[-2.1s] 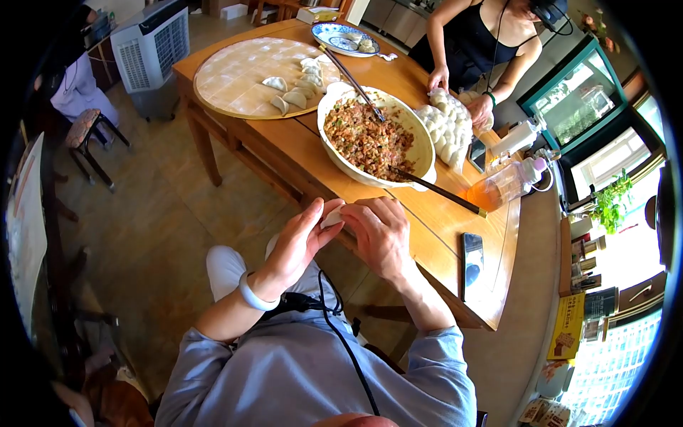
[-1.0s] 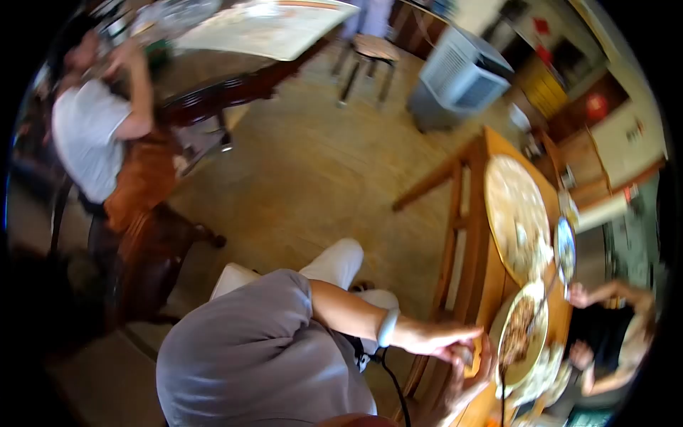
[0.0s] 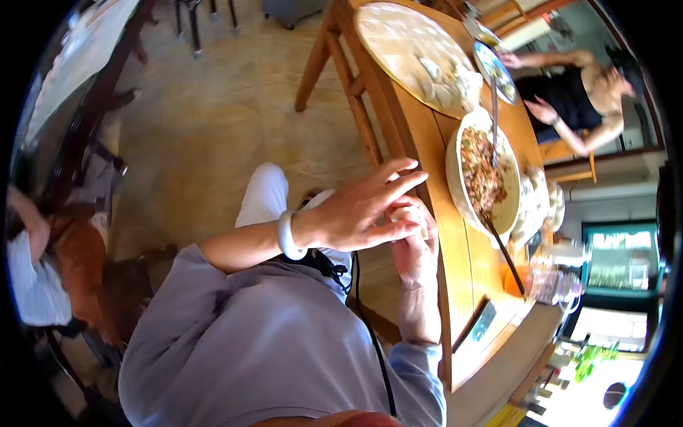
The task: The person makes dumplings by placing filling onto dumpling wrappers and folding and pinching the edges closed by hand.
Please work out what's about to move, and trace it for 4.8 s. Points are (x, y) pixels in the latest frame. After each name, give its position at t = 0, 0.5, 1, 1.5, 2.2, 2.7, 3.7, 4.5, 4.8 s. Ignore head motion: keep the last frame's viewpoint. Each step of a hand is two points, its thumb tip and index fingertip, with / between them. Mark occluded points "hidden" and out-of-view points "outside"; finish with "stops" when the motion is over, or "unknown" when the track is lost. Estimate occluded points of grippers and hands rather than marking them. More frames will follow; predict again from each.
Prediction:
folded dumpling: hidden hidden (384, 173) (436, 79) (435, 65) (436, 66) (430, 67) stops
left hand: (413, 230)/(423, 174) (412, 223)/(438, 178) (367, 132)/(412, 157) (328, 110)/(367, 119) (241, 139)/(266, 140) (250, 144)/(275, 146) (241, 153)/(264, 154) (254, 158)/(276, 161) (247, 176)/(268, 177)
right hand: (414, 223)/(396, 197) (411, 211)/(385, 202) (386, 180)/(392, 157) (437, 83)/(438, 70) (434, 64)/(433, 58) (435, 66)/(432, 60) (428, 66)/(427, 61) (376, 33)/(375, 26) (312, 158)/(306, 150)

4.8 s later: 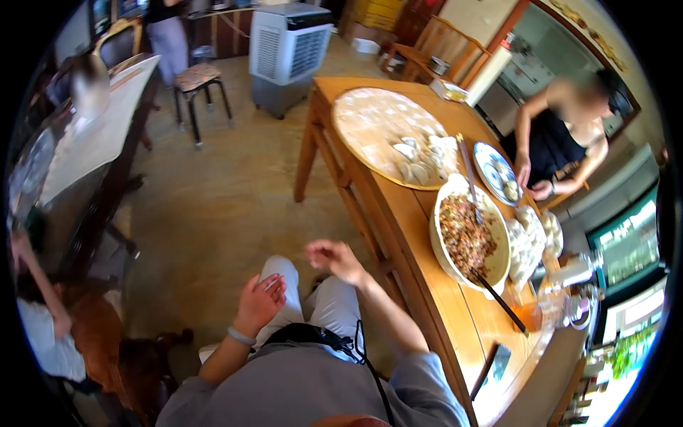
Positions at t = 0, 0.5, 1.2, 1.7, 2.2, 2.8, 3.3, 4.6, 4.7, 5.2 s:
round dumpling wrapper: hidden hidden hidden hidden hidden (75, 157) (80, 155) (231, 144) (252, 152) (331, 209)
round dumpling wrapper: hidden hidden hidden hidden hidden (91, 135) (91, 141) (370, 135) (373, 135) (375, 141)
left hand: (257, 275)/(276, 276) (277, 288)/(290, 288) (233, 274)/(246, 272) (193, 211)/(181, 197) (245, 196)/(243, 189) (83, 152)/(78, 157) (91, 149)/(82, 155) (225, 139)/(233, 140) (246, 146)/(255, 147) (323, 206)/(334, 202)
right hand: (314, 257)/(308, 250) (370, 310)/(361, 302) (375, 303)/(368, 294) (330, 248)/(323, 240) (205, 154)/(204, 150) (96, 128)/(100, 125) (95, 135)/(96, 133) (377, 129)/(382, 127) (383, 134)/(389, 127) (427, 284)/(422, 283)

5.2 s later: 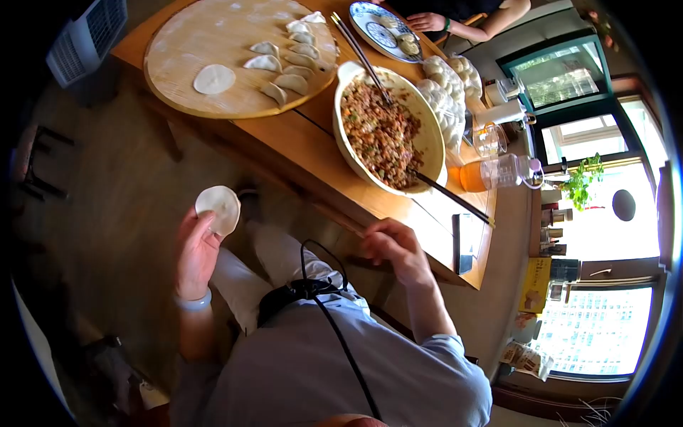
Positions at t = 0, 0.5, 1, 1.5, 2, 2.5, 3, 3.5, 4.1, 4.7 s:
round dumpling wrapper: (218, 209) (310, 282) (338, 272) (333, 248) (340, 245) (337, 244) (346, 238) (373, 191) (404, 173) (405, 177)
pair of dark chopsticks: (452, 196) (459, 193) (480, 156) (484, 164) (466, 181) (470, 184) (462, 192) (454, 169) (460, 187) (461, 186)
left hand: (207, 215)/(214, 196) (301, 292)/(304, 269) (334, 279)/(336, 256) (326, 254)/(329, 234) (335, 248)/(338, 232) (330, 247)/(334, 232) (338, 243)/(342, 223) (360, 195)/(370, 180) (390, 160)/(408, 151) (393, 163)/(408, 152)
right hand: (376, 236)/(368, 232) (484, 191)/(470, 186) (502, 155)/(491, 148) (502, 155)/(492, 153) (496, 167)/(480, 168) (499, 186)/(485, 174) (493, 185)/(476, 181) (487, 171)/(474, 168) (501, 200)/(488, 191) (508, 198)/(496, 193)

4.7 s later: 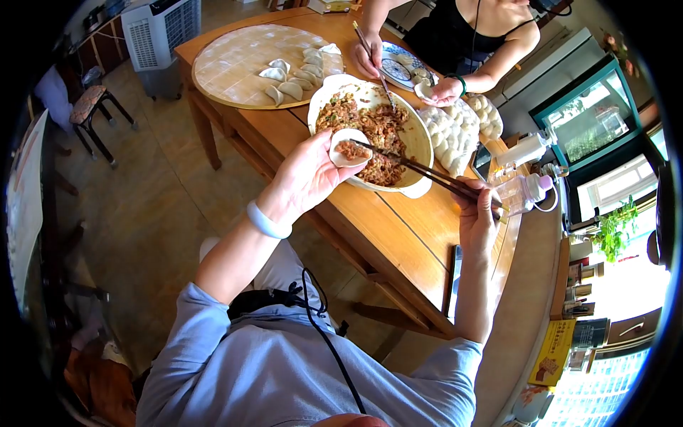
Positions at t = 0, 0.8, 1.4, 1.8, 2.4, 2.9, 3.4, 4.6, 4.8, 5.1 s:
round dumpling wrapper: (350, 148) (313, 141) (319, 143) (332, 149) (333, 154) (327, 157) (322, 159) (322, 162) stops
pair of dark chopsticks: (425, 173) (420, 180) (425, 158) (415, 169) (422, 169) (408, 175) (420, 179) (406, 181) (416, 178) (412, 182)
left hand: (332, 128)/(355, 126) (290, 125)/(318, 124) (297, 123)/(325, 127) (309, 130)/(337, 129) (306, 131)/(338, 133) (298, 137)/(331, 136) (296, 139)/(329, 138) stops
right hand: (490, 190)/(473, 184) (461, 176)/(443, 172) (486, 174)/(470, 167) (485, 183)/(465, 175) (495, 185)/(474, 180) (495, 193)/(473, 183) (500, 189)/(481, 184) (486, 195)/(469, 181) (495, 193)/(476, 182) (493, 196)/(475, 185)

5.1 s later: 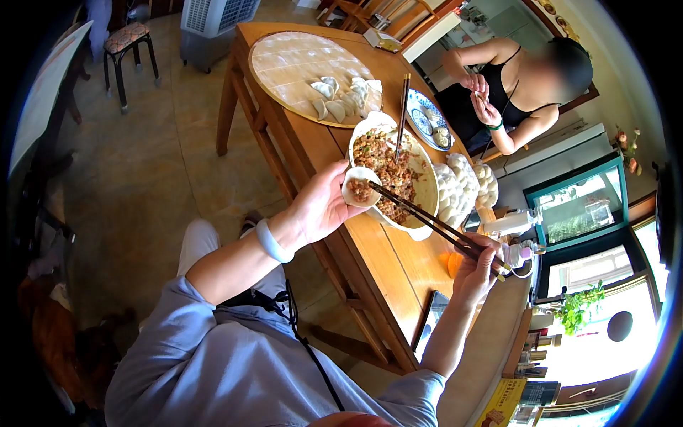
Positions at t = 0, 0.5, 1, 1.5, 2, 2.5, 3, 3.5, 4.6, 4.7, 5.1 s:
round dumpling wrapper: (361, 188) (360, 189) (346, 192) (308, 215) (276, 220) (271, 226) (270, 226) (275, 230) (281, 223) stops
pair of dark chopsticks: (435, 225) (425, 223) (450, 223) (417, 235) (411, 237) stops
left hand: (347, 160)/(371, 168) (345, 162)/(371, 172) (334, 166)/(353, 175) (297, 190)/(319, 202) (267, 196)/(283, 209) (260, 203)/(282, 212) (261, 203)/(276, 215) (266, 206)/(287, 215) (266, 212)/(287, 213) (269, 214)/(290, 215) (283, 228)/(297, 222)
right hand: (491, 251)/(478, 240) (485, 248)/(471, 237) (503, 243)/(488, 238) (435, 244)/(435, 241) (361, 268)/(378, 257) (293, 260)/(287, 251) (278, 251)/(271, 245) (283, 250)/(277, 244) (291, 241)/(290, 237) stops

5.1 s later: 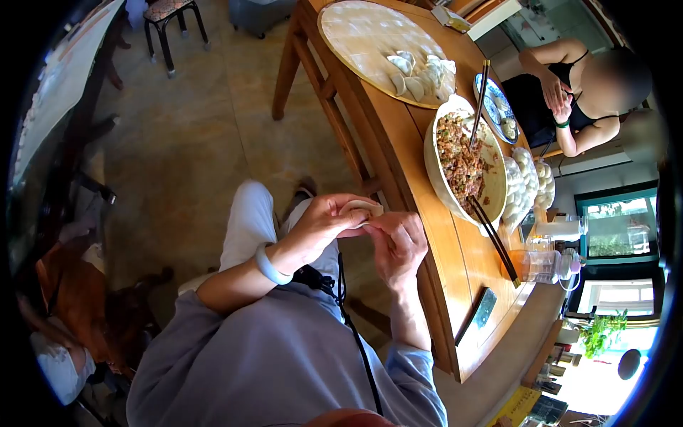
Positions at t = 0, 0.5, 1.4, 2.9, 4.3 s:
round dumpling wrapper: (362, 210) (359, 227) (367, 222) (410, 206) (435, 194)
left hand: (364, 211)/(377, 205) (361, 215)/(372, 211) (362, 219)/(378, 203) (434, 225)/(427, 157) (438, 183)/(440, 160)
right hand: (372, 227)/(375, 221) (375, 226)/(376, 223) (377, 228)/(379, 215) (428, 207)/(422, 194) (467, 186)/(426, 181)

